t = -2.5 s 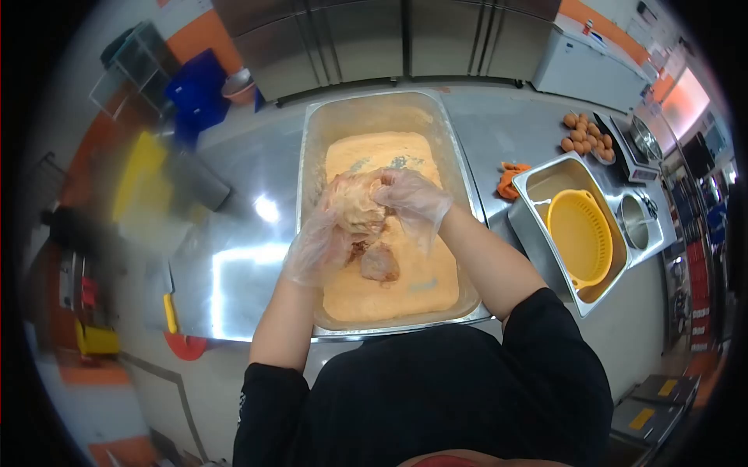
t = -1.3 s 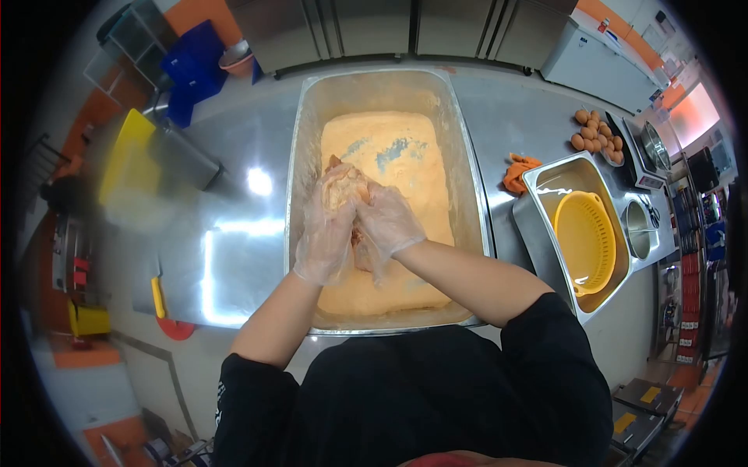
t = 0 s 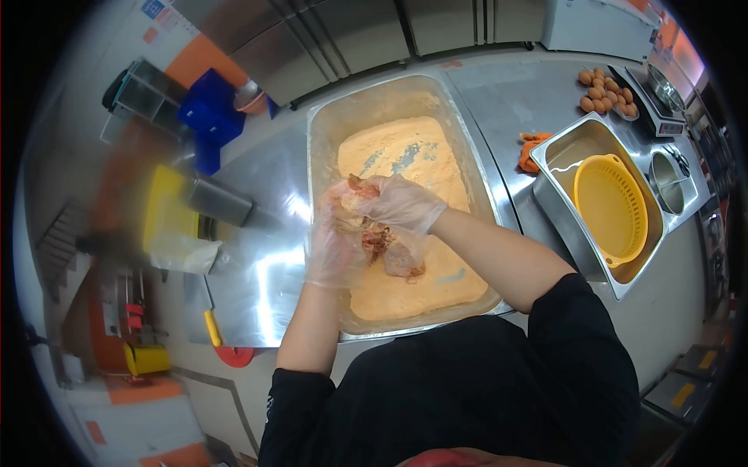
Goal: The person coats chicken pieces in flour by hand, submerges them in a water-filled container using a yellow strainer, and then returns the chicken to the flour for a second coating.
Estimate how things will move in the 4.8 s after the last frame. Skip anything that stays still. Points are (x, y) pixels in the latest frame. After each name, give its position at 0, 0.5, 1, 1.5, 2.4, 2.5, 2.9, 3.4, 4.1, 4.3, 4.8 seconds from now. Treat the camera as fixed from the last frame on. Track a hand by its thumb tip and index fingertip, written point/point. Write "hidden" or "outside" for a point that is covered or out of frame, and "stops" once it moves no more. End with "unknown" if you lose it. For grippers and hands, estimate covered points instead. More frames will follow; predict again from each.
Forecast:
raw chicken piece: (355, 198) (360, 216) (346, 224) (355, 227) (404, 230) (408, 228) (402, 205) (393, 211) stops
left hand: (356, 209)/(346, 181) (368, 215)/(372, 189) (360, 219)/(356, 195) (361, 218)/(351, 201) (319, 199)/(326, 192) (316, 206)/(313, 192) (301, 204)/(323, 204) (360, 226)/(355, 223) (364, 223)/(365, 220) (290, 207)/(304, 203) (277, 203)/(306, 200)
right hand: (352, 203)/(359, 202) (368, 232)/(353, 211) (359, 232)/(345, 212) (364, 224)/(356, 217) (408, 225)/(408, 223) (405, 212)/(402, 210) (397, 192)/(402, 191) (348, 165)/(375, 142) (388, 145)/(402, 133) (385, 126)/(397, 118) (376, 264)/(366, 253)

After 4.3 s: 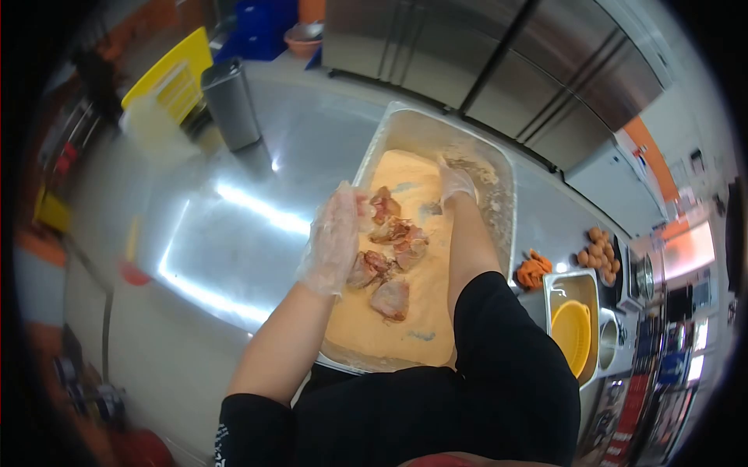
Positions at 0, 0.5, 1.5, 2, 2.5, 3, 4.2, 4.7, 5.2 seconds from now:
raw chicken piece: (390, 299) (390, 299) (394, 299) (395, 299) (419, 274) hidden hidden hidden hidden
left hand: (352, 193)/(361, 197) (347, 181)/(368, 197) (380, 284)/(388, 259) (371, 296)/(374, 286) (353, 339)/(356, 326) (395, 273)/(391, 243) (360, 256)/(362, 245) (384, 311)/(375, 299) (402, 367)/(410, 349)
right hand: (437, 168)/(447, 167) (374, 294)/(366, 276) (390, 323)/(386, 298) (395, 321)/(407, 308) (396, 348)/(398, 335) (430, 273)/(432, 244) (396, 326)/(372, 320) (393, 293)/(402, 266) (397, 358)/(408, 353)

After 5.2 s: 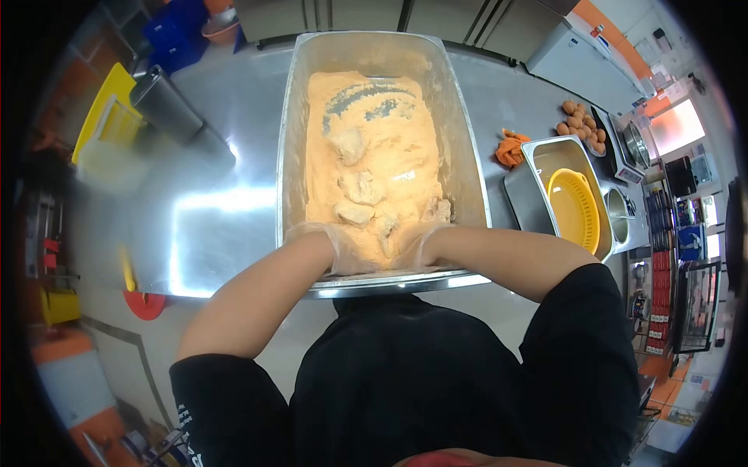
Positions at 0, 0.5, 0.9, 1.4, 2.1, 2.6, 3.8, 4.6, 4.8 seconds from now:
left hand: (395, 272)/(400, 252) (366, 228)/(352, 188) (368, 209)/(360, 192) (344, 170)/(328, 165) (330, 156)/(321, 141) (331, 150)/(321, 134) (355, 179)/(332, 170) (373, 258)/(364, 230) (370, 193)/(351, 181)
right hand: (396, 269)/(407, 262) (418, 222)/(411, 203) (402, 170)/(403, 157) (346, 222)/(348, 202) (337, 216)/(336, 207) (316, 92)/(313, 85) (408, 208)/(384, 195) (425, 243)/(422, 238) (396, 214)/(392, 205)

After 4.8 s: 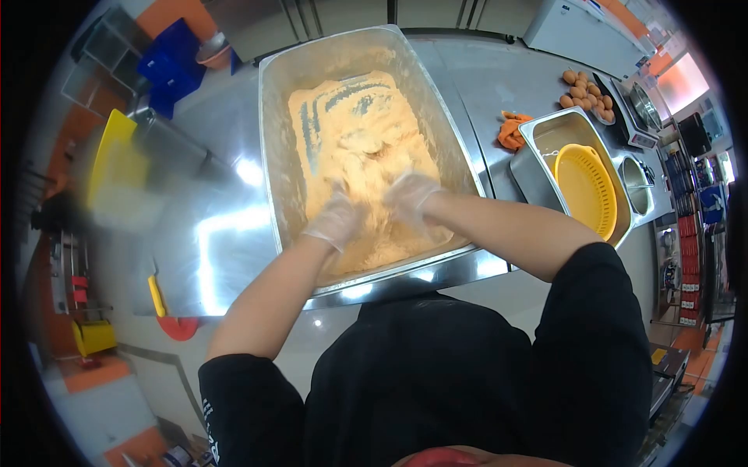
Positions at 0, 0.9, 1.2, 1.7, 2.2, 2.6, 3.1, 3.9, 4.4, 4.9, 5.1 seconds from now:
left hand: (367, 200)/(349, 189) (380, 209)/(364, 153) (358, 220)/(343, 195) (335, 168)/(315, 161) (382, 232)/(350, 207) (357, 236)/(340, 216) (356, 190)/(325, 171) (339, 175)/(340, 151) (327, 185)/(325, 177) (314, 173)/(316, 162) (316, 170)/(314, 162)
right hand: (399, 216)/(395, 206) (378, 185)/(383, 171) (401, 188)/(393, 169) (376, 188)/(376, 188) (400, 197)/(393, 200) (422, 202)/(423, 197) (400, 203)/(402, 192) (373, 154)/(377, 151) (358, 128)/(365, 116) (349, 124)/(367, 121) (340, 110)/(353, 97)

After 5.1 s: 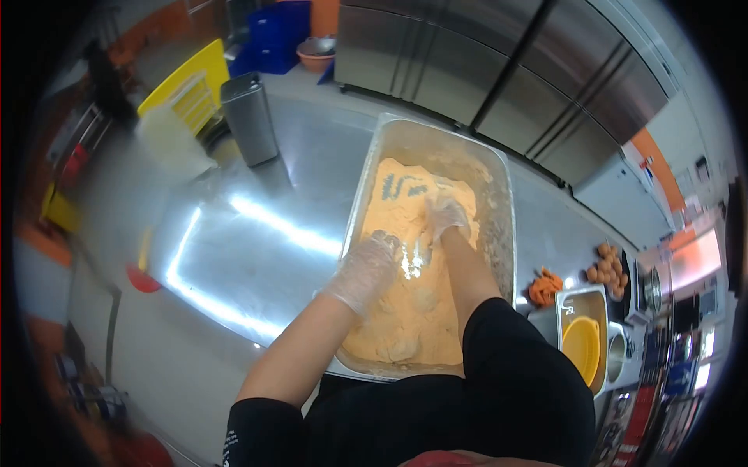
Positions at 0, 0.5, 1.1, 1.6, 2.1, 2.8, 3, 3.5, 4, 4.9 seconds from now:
left hand: (391, 255)/(391, 245) (401, 258)/(394, 250) (400, 249)/(385, 229) (409, 254)/(388, 245) (407, 255)/(391, 244) (421, 298)/(414, 262) (381, 349)/(378, 324) (427, 290)/(402, 273) (404, 349)/(394, 331) (400, 305)/(404, 273)
right hand: (420, 200)/(434, 193) (398, 162)/(404, 163) (394, 311)/(395, 305) (415, 339)/(409, 324) (385, 344)/(384, 340) (448, 295)/(449, 266) (462, 344)/(466, 330) (437, 303)/(440, 294) (421, 346)/(418, 341) (435, 286)/(435, 278)

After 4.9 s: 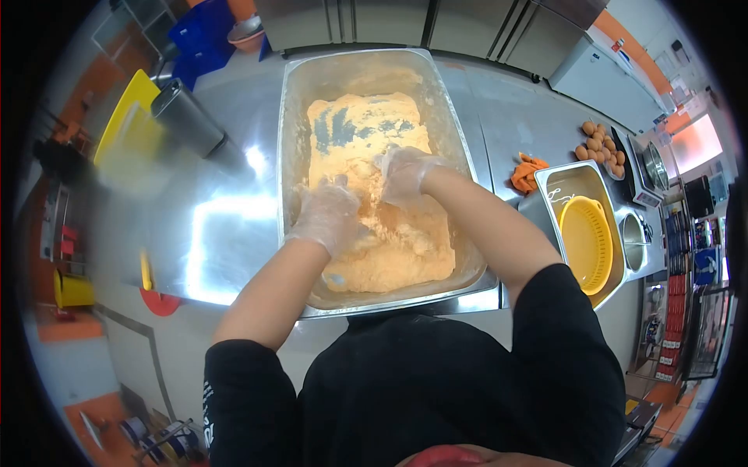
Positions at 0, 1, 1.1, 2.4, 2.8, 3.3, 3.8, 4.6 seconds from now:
left hand: (357, 225)/(354, 194) (342, 172)/(328, 173) (338, 170)/(326, 174) (346, 182)/(334, 190) (379, 205)/(353, 187) (384, 228)/(396, 215) (390, 269)/(372, 244) (365, 236)/(355, 225)
right hand: (392, 197)/(392, 190) (357, 236)/(370, 228) (379, 234)/(389, 219) (410, 260)/(416, 258) (394, 155)/(389, 149) (380, 148)/(385, 140) (389, 193)/(395, 176) (385, 232)/(386, 207)

